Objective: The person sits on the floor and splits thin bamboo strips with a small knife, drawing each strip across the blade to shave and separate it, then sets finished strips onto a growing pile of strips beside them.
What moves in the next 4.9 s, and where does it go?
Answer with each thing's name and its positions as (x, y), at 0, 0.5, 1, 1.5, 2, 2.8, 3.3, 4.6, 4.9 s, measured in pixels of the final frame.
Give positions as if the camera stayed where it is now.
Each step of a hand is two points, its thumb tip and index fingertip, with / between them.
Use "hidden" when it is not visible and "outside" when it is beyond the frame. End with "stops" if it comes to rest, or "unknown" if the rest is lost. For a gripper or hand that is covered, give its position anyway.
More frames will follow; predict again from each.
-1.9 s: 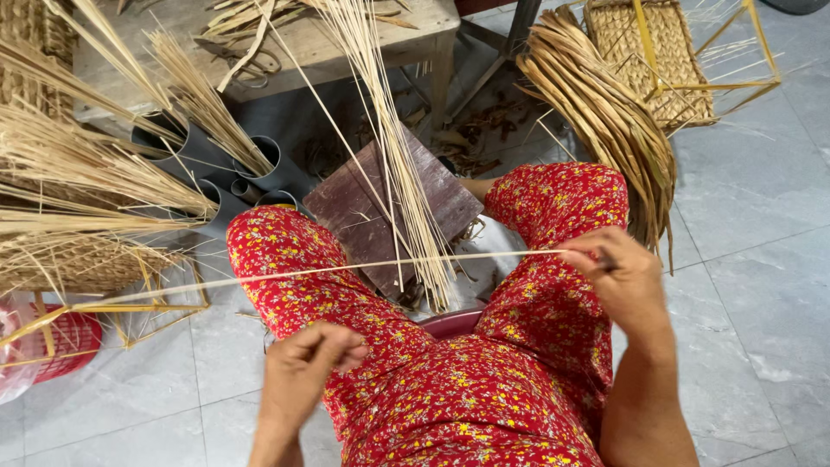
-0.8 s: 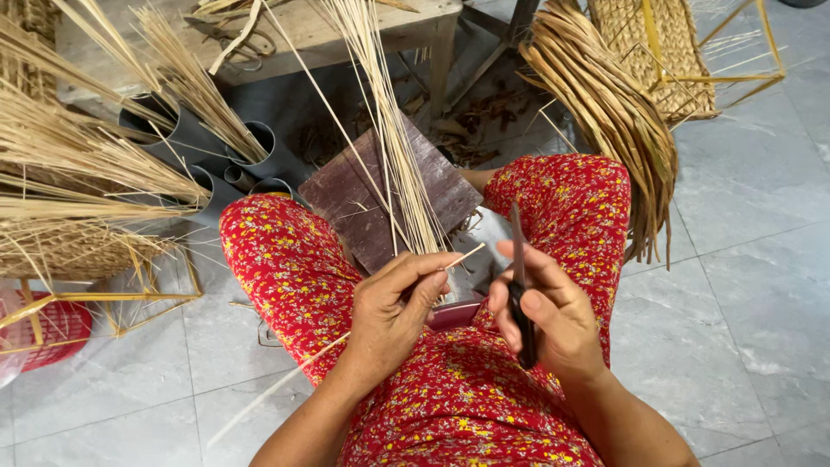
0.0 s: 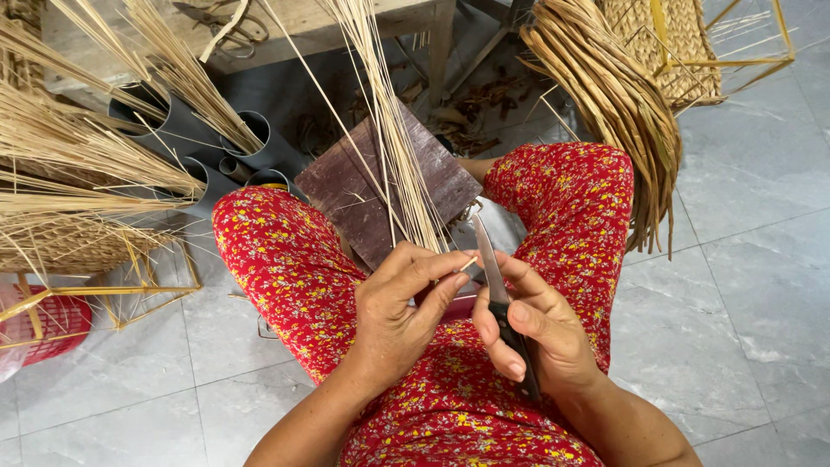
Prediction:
small black-handled knife: (501, 306) (500, 314) (501, 317) (499, 318) (503, 322) (499, 315) (494, 308) (499, 293) (493, 290)
thin bamboo strip: (357, 340) (356, 349) (354, 352) (353, 341) (349, 349) (351, 351) (349, 348) (416, 296) (416, 295)
right hand: (523, 303)/(490, 253) (521, 314)/(487, 262) (526, 316)/(490, 265) (522, 316)/(488, 266) (529, 320)/(490, 270) (519, 313)/(489, 265) (511, 302)/(483, 258) (518, 287)/(492, 242) (509, 283)/(482, 242)

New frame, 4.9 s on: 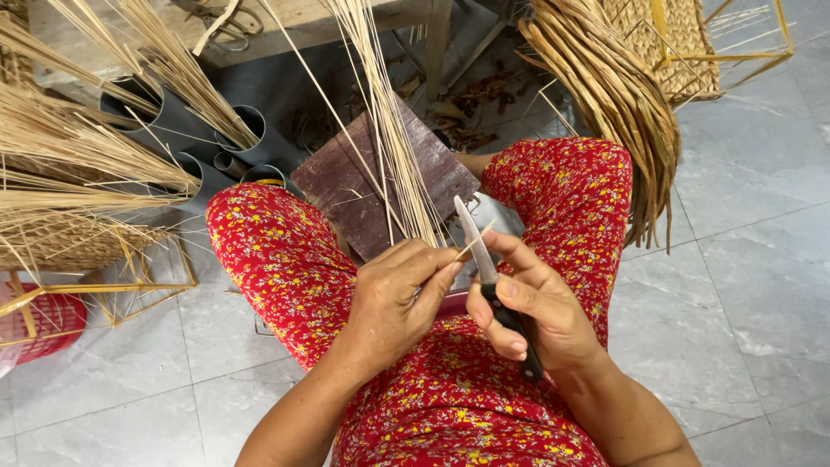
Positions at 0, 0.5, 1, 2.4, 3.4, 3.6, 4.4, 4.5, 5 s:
small black-handled knife: (492, 287) (503, 275) (508, 264) (462, 257) (468, 244) (458, 254) (480, 240) (466, 258) (441, 290)
thin bamboo strip: (415, 292) (419, 273) (401, 273) (456, 181) (469, 158) (479, 132) (490, 144) (499, 128) (442, 47)
left hand: (454, 267)/(459, 256) (449, 265)/(458, 251) (440, 252)/(450, 241) (467, 188)/(462, 153) (464, 172)/(463, 169) (473, 146)/(475, 145) (474, 166)/(475, 162) (488, 152)/(487, 151) (449, 23)/(449, 33)
right hand: (507, 280)/(481, 238) (521, 270)/(496, 223) (527, 256)/(505, 210) (463, 240)/(438, 213) (470, 224)/(449, 198) (453, 235)/(436, 213) (474, 222)/(453, 196) (454, 238)/(432, 209) (424, 280)/(404, 260)

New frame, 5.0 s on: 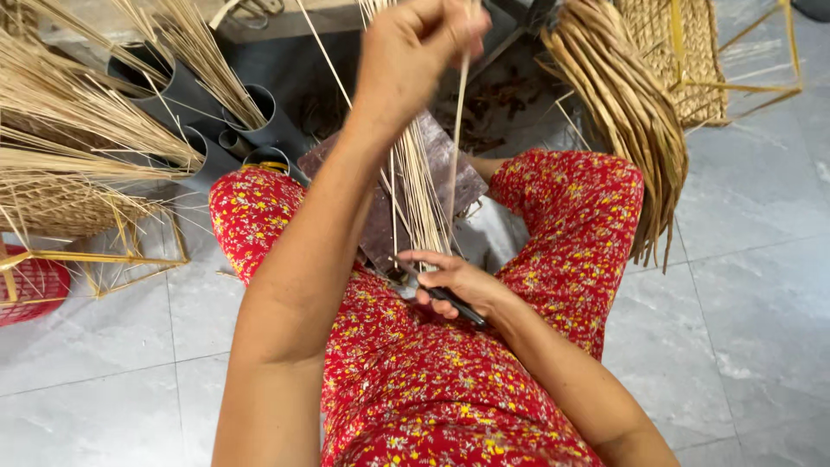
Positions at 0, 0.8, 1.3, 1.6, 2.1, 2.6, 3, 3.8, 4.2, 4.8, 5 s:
small black-handled knife: (437, 289) (464, 255) (463, 263) (462, 263) (466, 257) (470, 251) (495, 240) (510, 300) (500, 309) (494, 320) (494, 322)
thin bamboo strip: (467, 45) (398, 110) hidden hidden hidden hidden hidden hidden hidden hidden hidden
wide bamboo strip: (345, 99) (345, 99) (345, 97) (333, 88) (310, 54) (216, 175) (190, 321) (310, 316) stops
left hand: (477, 22)/(476, 32) (402, 109)/(399, 119) (367, 134)/(365, 133) (345, 111)/(339, 111) (321, 72)/(321, 70) (286, 198)/(284, 188) (410, 302)/(418, 292) (412, 260)/(432, 243) (426, 268)/(435, 257) (433, 278)/(440, 265) (436, 279)/(443, 266)
right hand: (422, 278)/(402, 256) (461, 237)/(448, 232) (456, 245)/(444, 241) (455, 243)/(443, 239) (456, 237)/(445, 232) (449, 257)/(441, 246) (479, 242)/(481, 231) (515, 293)/(492, 231) (515, 296)/(463, 254) (514, 304)/(462, 263) (514, 305)/(467, 264)

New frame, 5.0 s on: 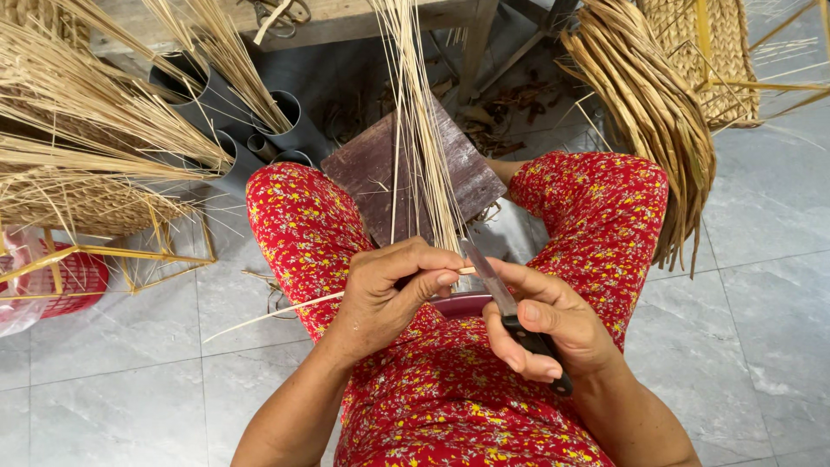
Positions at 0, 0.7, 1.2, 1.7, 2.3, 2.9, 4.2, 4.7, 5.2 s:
small black-handled knife: (511, 319) (510, 325) (507, 321) (507, 323) (510, 323) (500, 310) (474, 295) (478, 287) (487, 279)
wide bamboo strip: (337, 296) (338, 297) (342, 295) (342, 297) (344, 299) (347, 302) (458, 262) (508, 228) (551, 202)
left hand: (453, 275)/(460, 262) (450, 278)/(458, 272) (455, 276)/(460, 266) (456, 275)/(462, 267) (460, 281)/(467, 271) (465, 283)/(468, 278) (445, 269)/(452, 274) (452, 261)/(455, 271) (457, 252)/(464, 260)
right hand: (532, 303)/(484, 262) (532, 308)/(484, 273) (526, 306)/(481, 269) (527, 306)/(482, 269) (526, 307)/(494, 274) (515, 293)/(492, 274) (485, 277)/(461, 257) (484, 269)/(458, 246) (495, 260)/(469, 247)

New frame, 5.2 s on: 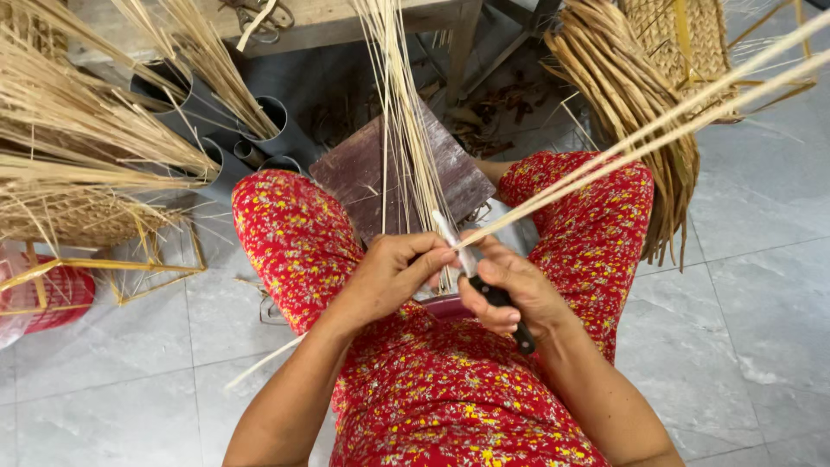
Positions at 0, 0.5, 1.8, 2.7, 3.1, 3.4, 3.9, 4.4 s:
small black-handled knife: (477, 280) (478, 282) (475, 280) (495, 269) (478, 278) (499, 262) (508, 260) (464, 280)
wide bamboo strip: (538, 202) (554, 205) (578, 195) (614, 176) (619, 161) (618, 163) (615, 171) (617, 164)
left hand: (447, 254)/(454, 261) (440, 256)/(443, 264) (448, 251)/(454, 255) (429, 258)/(438, 262) (441, 252)/(447, 259) (429, 251)/(436, 262) (428, 255)/(436, 264) (441, 251)/(444, 266)
right hand: (484, 261)/(459, 249) (489, 262)/(462, 239) (485, 260)/(461, 240) (510, 250)/(481, 224) (494, 255)/(466, 239) (515, 243)/(494, 267) (520, 240)/(490, 221) (473, 258)/(447, 242)

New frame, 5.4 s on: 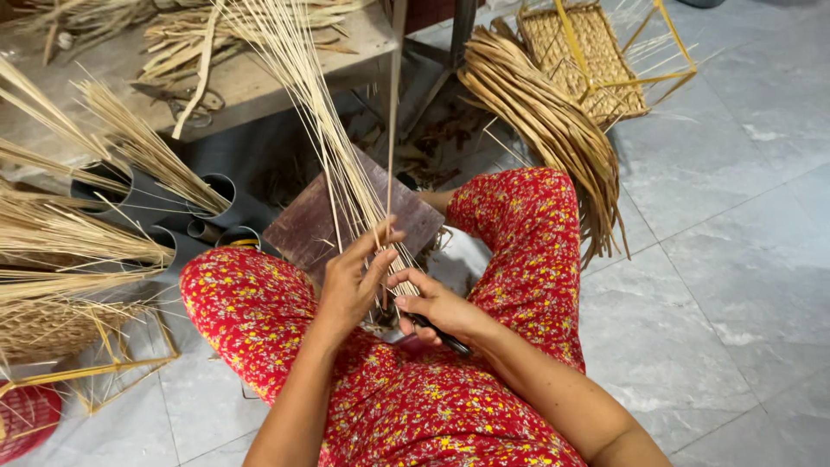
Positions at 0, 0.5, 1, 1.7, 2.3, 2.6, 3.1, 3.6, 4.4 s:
small black-handled knife: (425, 323) (424, 305) (430, 284) (436, 264) (430, 236) (441, 238) (483, 238) (481, 266) (470, 343)
wide bamboo strip: (393, 110) (289, 130) (269, 188) (327, 172) (315, 162) (291, 145) (248, 302) (323, 379) (307, 375)
split bamboo strip: hidden (336, 118) (264, 174) (351, 164) (375, 143) (373, 145) (370, 167) stops
left hand: (390, 255)/(389, 224) (378, 243)/(392, 245) (308, 204)/(328, 204) (354, 212)/(361, 202) (352, 216)/(348, 201) (360, 216)/(354, 203) (358, 273)/(372, 275) (430, 292)/(429, 262) (412, 317)/(409, 309)
right hand: (396, 299)/(388, 288) (404, 285)/(393, 281) (418, 268)/(406, 272) (411, 258)/(413, 262) (411, 232)/(417, 226) (421, 235)/(417, 230) (458, 244)/(460, 242) (456, 270)/(445, 272) (480, 324)/(436, 300)

